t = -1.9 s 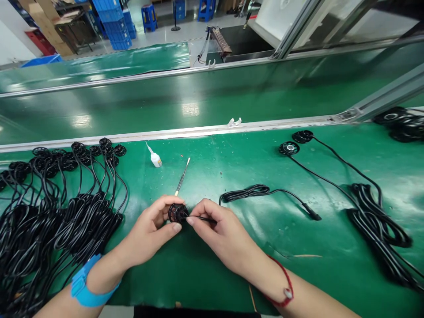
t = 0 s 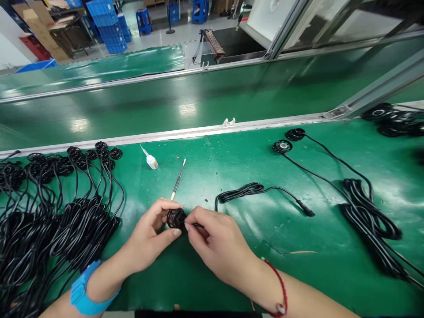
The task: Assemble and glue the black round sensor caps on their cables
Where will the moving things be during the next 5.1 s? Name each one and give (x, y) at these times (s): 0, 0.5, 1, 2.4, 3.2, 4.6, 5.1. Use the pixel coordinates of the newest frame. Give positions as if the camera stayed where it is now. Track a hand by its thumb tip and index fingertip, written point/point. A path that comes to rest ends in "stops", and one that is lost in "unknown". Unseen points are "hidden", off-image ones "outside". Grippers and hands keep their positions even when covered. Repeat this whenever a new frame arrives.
left hand: (180, 230)/(181, 211) (181, 229)/(182, 210) (180, 223)/(179, 205) (178, 222)/(180, 207) (179, 221)/(180, 205) (179, 227)/(179, 207) (177, 224)/(176, 207)
right hand: (192, 223)/(190, 233) (193, 224)/(189, 231) (190, 225)/(185, 216) (190, 222)/(190, 231) (186, 214)/(190, 227) (189, 212)/(188, 223) (188, 217)/(191, 230)

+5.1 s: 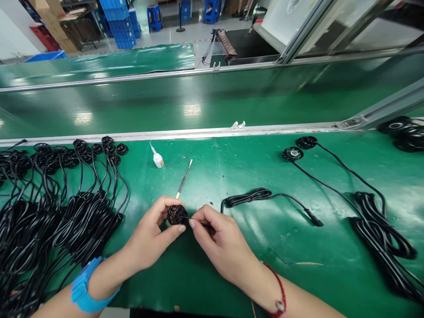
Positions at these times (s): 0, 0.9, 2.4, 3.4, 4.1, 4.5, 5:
left hand: (182, 225)/(182, 207) (180, 223)/(185, 201) (175, 218)/(185, 212) (187, 223)/(189, 203) (187, 227)/(190, 204) (183, 219)/(184, 195) (179, 223)/(187, 201)
right hand: (194, 219)/(196, 232) (192, 219)/(194, 228) (190, 226)/(183, 234) (194, 221)/(182, 213) (194, 224)/(187, 216) (196, 218)/(192, 221) (194, 219)/(192, 232)

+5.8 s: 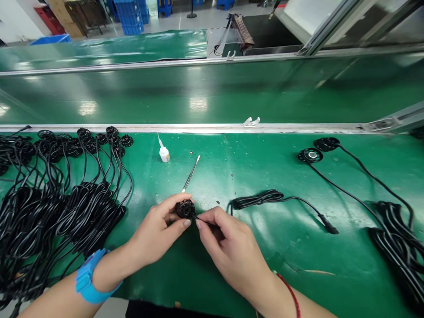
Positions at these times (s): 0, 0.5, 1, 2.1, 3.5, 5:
black round sensor cap with cable: (185, 209) (185, 212) (183, 214) (182, 216) (182, 217) (181, 219)
left hand: (188, 220)/(193, 198) (188, 223)/(194, 202) (182, 221)/(192, 209) (184, 224)/(189, 204) (180, 226)/(189, 210) (180, 232)/(186, 213)
right hand: (203, 220)/(200, 227) (200, 224)/(198, 234) (199, 224)/(197, 235) (198, 226)/(197, 237) (196, 231)/(194, 245) (192, 227)/(196, 241)

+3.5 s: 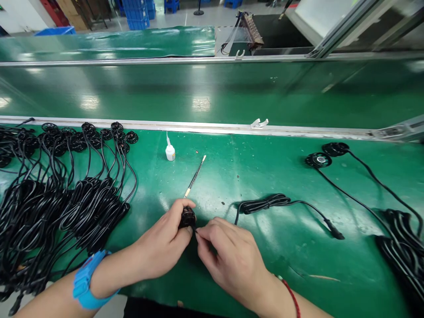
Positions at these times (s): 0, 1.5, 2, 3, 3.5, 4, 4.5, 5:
black round sensor cap with cable: (187, 217) (186, 219) (183, 219) (187, 227) (186, 223) (185, 222) (188, 229) (188, 227)
thin black tool with cream tips: (195, 176) (195, 176) (195, 176) (236, 190) (236, 188) (253, 254) (240, 278) (235, 281)
left hand: (186, 226)/(195, 210) (185, 232)/(191, 213) (197, 229)/(193, 217) (197, 242)/(196, 223) (195, 235)/(194, 218) (197, 235)/(193, 219) (197, 248)/(197, 228) (193, 242)/(197, 228)
right hand: (203, 232)/(200, 246) (198, 227)/(202, 242) (204, 213)/(201, 215) (227, 189)/(224, 184) (229, 190)/(228, 189) (233, 244)/(229, 248) (227, 268)/(208, 279) (222, 265)/(205, 272)

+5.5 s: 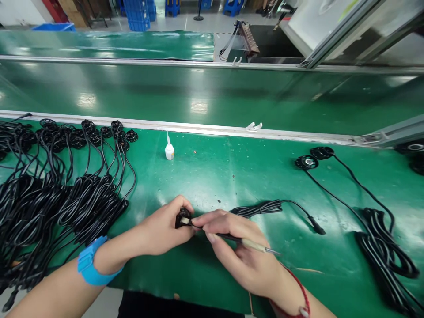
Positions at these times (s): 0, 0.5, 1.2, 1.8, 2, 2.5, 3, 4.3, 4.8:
black round sensor cap with cable: (184, 218) (183, 215) (184, 224) (183, 220) (185, 223) (182, 218) (185, 213) (183, 207) (180, 201)
thin black tool with cream tips: (229, 237) (235, 233) (217, 264) (238, 245) (219, 272) (198, 180) stops
left hand: (194, 230)/(192, 219) (193, 226)/(189, 215) (190, 235)/(190, 224) (190, 233)/(190, 221) (191, 236)/(191, 222) (191, 228)/(191, 215) (194, 227)/(195, 203) (188, 211)/(189, 201) (184, 208)/(186, 197)
right hand: (212, 233)/(206, 238) (215, 228)/(209, 230) (205, 245)/(189, 248) (214, 238)/(205, 237) (206, 252)/(192, 253) (221, 215)/(201, 194) (199, 225)/(201, 236) (205, 226)/(196, 226) (167, 161)/(169, 148)

